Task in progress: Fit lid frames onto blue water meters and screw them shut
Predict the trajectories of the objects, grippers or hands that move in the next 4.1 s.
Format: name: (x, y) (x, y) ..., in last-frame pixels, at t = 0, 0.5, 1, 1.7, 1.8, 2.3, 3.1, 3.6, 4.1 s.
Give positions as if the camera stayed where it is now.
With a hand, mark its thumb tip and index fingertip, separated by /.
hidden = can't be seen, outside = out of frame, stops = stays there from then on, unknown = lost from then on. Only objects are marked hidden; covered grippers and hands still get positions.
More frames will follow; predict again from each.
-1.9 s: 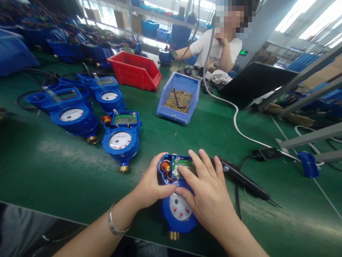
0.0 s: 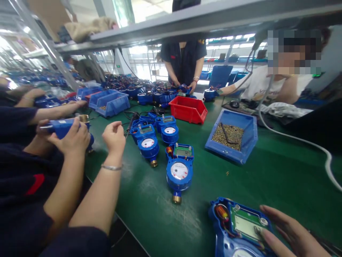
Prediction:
blue lid frame: hidden (140, 123) (174, 141) (211, 242) (208, 238) (205, 240) (206, 247) (215, 241) (224, 252)
left hand: (120, 127)/(121, 124) (136, 122)/(133, 121) (160, 136)/(158, 136) (220, 250)/(208, 214) (208, 225)/(201, 223) (161, 203)/(148, 169) (179, 195)/(179, 190) (211, 243)/(206, 225) (162, 203)/(163, 207)

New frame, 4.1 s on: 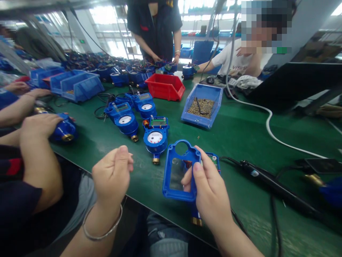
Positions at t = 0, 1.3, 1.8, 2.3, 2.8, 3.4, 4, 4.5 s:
blue water meter: (208, 175) (208, 175) (203, 196) (203, 197) (204, 196) (201, 191) (198, 185) (198, 172)
blue lid frame: (181, 171) (167, 195) (203, 162) (201, 163) (201, 163) (202, 164) (205, 162) (202, 185)
left hand: (132, 148)/(136, 154) (165, 186)/(164, 167) (204, 177)/(186, 155) (204, 174)/(190, 156) (204, 174)/(187, 154) (203, 164)/(193, 155) (205, 162)/(193, 149) (191, 169)/(189, 147)
right hand: (195, 160)/(193, 146) (177, 207)/(163, 185) (207, 167)/(202, 147) (207, 170)/(198, 151) (207, 174)/(198, 153) (211, 149)/(203, 156) (216, 151)/(208, 154) (215, 186)/(220, 160)

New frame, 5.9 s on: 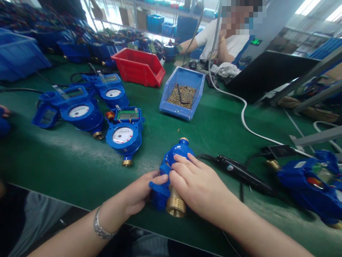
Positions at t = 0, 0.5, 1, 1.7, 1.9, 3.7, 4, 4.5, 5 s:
blue water meter: (174, 177) (168, 171) (168, 170) (168, 171) (168, 171) (185, 176) (184, 176) (185, 177) (186, 179)
black electric screwdriver: (246, 176) (246, 176) (246, 176) (246, 176) (246, 176) hidden (286, 146) (266, 141) (247, 141)
small brass screw: (178, 130) (179, 131) (179, 142) (180, 166) (179, 165) hidden hidden hidden hidden
left hand: (170, 175)/(173, 176) (161, 171)/(162, 174) (162, 171)/(160, 175) (162, 173)/(162, 176) (163, 173)/(163, 176) (180, 176)/(182, 178) (180, 176)/(181, 177) (182, 176)/(184, 174) (184, 177)/(181, 173)
right hand: (171, 182)/(172, 181) (181, 131)/(180, 128) (172, 132)/(174, 130) (182, 166)/(179, 171) (181, 168)/(179, 172) unknown

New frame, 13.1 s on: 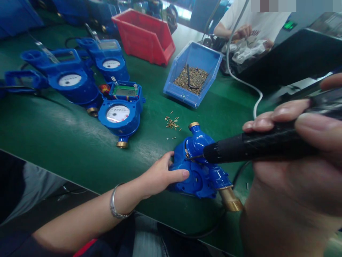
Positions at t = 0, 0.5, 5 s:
blue water meter: (199, 168) (200, 166) (197, 159)
black electric screwdriver: (278, 140) (251, 133) hidden

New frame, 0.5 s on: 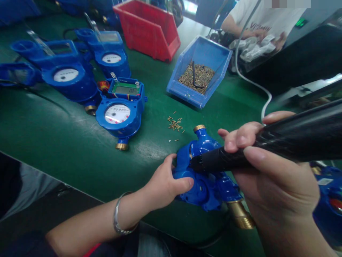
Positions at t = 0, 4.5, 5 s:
blue water meter: (206, 173) (203, 166) (200, 166)
black electric screwdriver: (273, 145) hidden (287, 201)
left hand: (195, 179)/(178, 155) (194, 174)/(185, 161) (192, 172)/(184, 162)

